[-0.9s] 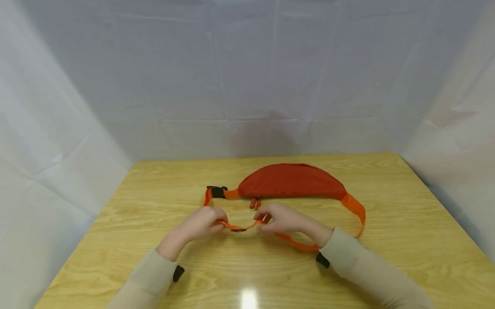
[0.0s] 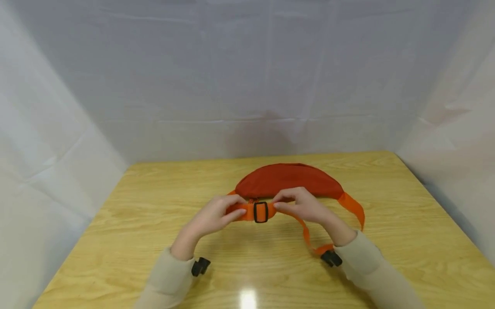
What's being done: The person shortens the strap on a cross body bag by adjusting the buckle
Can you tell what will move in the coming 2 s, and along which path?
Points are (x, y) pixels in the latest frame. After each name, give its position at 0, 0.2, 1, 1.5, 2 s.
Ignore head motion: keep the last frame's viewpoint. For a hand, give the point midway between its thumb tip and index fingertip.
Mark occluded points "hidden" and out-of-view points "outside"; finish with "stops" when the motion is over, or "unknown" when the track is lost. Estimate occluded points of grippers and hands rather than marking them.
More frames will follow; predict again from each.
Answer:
left hand: (241, 208) (244, 206) (254, 202) stops

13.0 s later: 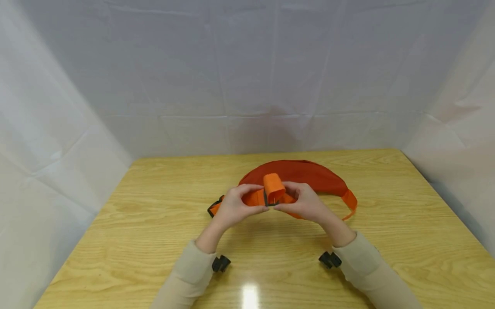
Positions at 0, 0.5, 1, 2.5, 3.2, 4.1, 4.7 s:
left hand: (260, 197) (252, 198) (244, 200) (224, 203) (216, 203) (223, 204) (237, 198)

